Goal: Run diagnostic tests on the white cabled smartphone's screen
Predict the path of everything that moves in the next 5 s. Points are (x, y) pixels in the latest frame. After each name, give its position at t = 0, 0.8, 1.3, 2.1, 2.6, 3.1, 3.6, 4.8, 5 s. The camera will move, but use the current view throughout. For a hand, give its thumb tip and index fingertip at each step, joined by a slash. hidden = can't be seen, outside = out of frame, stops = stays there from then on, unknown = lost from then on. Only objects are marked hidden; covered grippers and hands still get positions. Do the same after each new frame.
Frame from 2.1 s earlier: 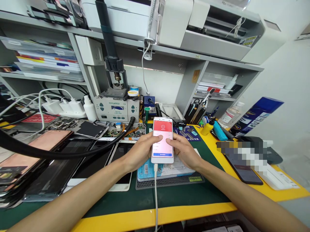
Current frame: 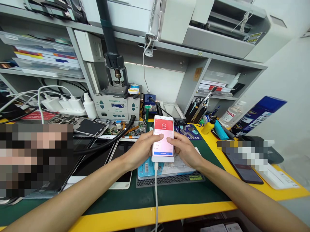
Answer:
left hand: (164, 134)/(169, 131) (164, 134)/(169, 131) (164, 135)/(169, 132) (164, 135)/(169, 131) (164, 134)/(169, 132) (163, 136)/(168, 132) (158, 145)/(168, 130) (158, 143)/(170, 128) (162, 141)/(169, 129)

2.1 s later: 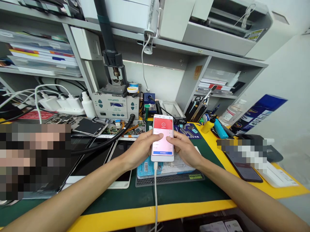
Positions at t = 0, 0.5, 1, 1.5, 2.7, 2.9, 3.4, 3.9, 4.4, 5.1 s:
left hand: (164, 134)/(168, 130) (164, 133)/(168, 131) (163, 135)/(167, 131) (158, 144)/(167, 129) (158, 142)/(169, 127) (161, 140)/(169, 128) (164, 135)/(167, 130) (160, 135)/(168, 128) (159, 138)/(165, 129) (162, 130)/(167, 131)
right hand: (166, 137)/(160, 134) (166, 137)/(160, 134) (166, 137)/(160, 134) (165, 136)/(160, 134) (169, 141)/(162, 135) (169, 142)/(162, 135) (168, 140)/(162, 136) (167, 139)/(161, 136) (167, 139)/(162, 138) (169, 137)/(163, 140)

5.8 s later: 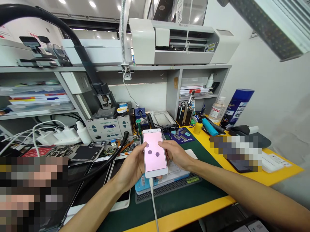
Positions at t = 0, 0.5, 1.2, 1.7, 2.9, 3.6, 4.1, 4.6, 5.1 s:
white smartphone with charging cable: (155, 153) (156, 154) (159, 157) (158, 156) (153, 152) (153, 152) (154, 153) (154, 154) (156, 154)
left hand: (148, 143)/(159, 140) (152, 164)/(157, 140) (155, 170)/(163, 145) (154, 166)/(161, 145) (149, 160)/(155, 140) (158, 162)/(157, 146) (150, 162)/(155, 140) (149, 149)/(155, 141) (148, 156)/(157, 140)
right hand: (158, 142)/(155, 150) (157, 141)/(155, 151) (156, 139)/(155, 151) (162, 136)/(156, 148) (160, 160)/(153, 151) (162, 160)/(153, 151) (160, 149)/(156, 151) (161, 148)/(158, 151) (161, 140)/(157, 152)

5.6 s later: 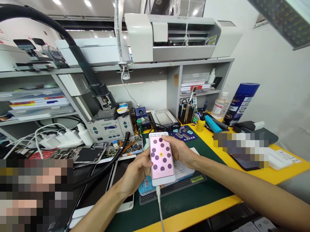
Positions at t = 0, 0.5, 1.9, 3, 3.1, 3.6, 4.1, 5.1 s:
left hand: (153, 163)/(161, 143) (153, 166)/(163, 146) (152, 165)/(161, 142) (156, 174)/(161, 142) (156, 174)/(160, 141) (155, 173)/(160, 141) (151, 160)/(157, 139) (153, 168)/(161, 143)
right hand: (162, 136)/(161, 149) (158, 138)/(157, 152) (161, 152)/(158, 149) (160, 148)/(158, 148) (161, 145)/(159, 148) (162, 144)/(161, 149) (162, 148)/(159, 148) (157, 151)/(156, 148)

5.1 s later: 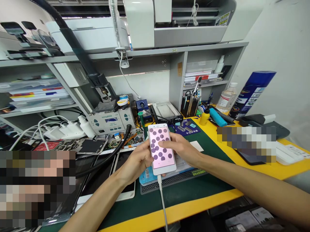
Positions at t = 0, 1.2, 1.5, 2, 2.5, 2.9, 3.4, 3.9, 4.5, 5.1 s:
left hand: (154, 160)/(163, 136) (152, 158)/(161, 134) (150, 157)/(159, 133) (151, 157)/(159, 133) (156, 162)/(161, 139) (152, 162)/(161, 137) (150, 136)/(159, 136) (148, 134)/(158, 133) stops
right hand: (158, 144)/(157, 140) (165, 148)/(159, 141) (165, 149)/(158, 142) (162, 157)/(155, 141) (165, 154)/(157, 142) (165, 154)/(157, 142) (165, 154)/(157, 143) (163, 135)/(159, 143) (165, 131)/(160, 139) (165, 140)/(163, 142)

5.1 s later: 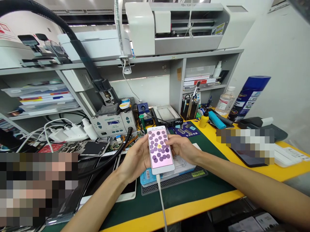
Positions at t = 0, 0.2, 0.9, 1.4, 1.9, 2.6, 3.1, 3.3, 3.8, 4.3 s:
white smartphone with charging cable: (160, 150) (159, 149) (157, 147) (155, 146) (159, 149) (163, 154) stops
left hand: (149, 136)/(162, 134) (147, 135)/(163, 135) (155, 152)/(157, 136) (145, 155)/(156, 135) (147, 163)/(160, 138) (151, 170)/(168, 145) (155, 172)/(170, 147) (155, 172)/(170, 146) (154, 171)/(166, 140) (154, 170)/(169, 146)
right hand: (165, 142)/(163, 144) (165, 141)/(161, 142) (163, 152)/(159, 147) (163, 158)/(156, 147) (163, 138)/(161, 147) (166, 129)/(164, 144) (165, 131)/(163, 141) (163, 135)/(163, 144) (163, 138)/(165, 147) (163, 137)/(162, 143)

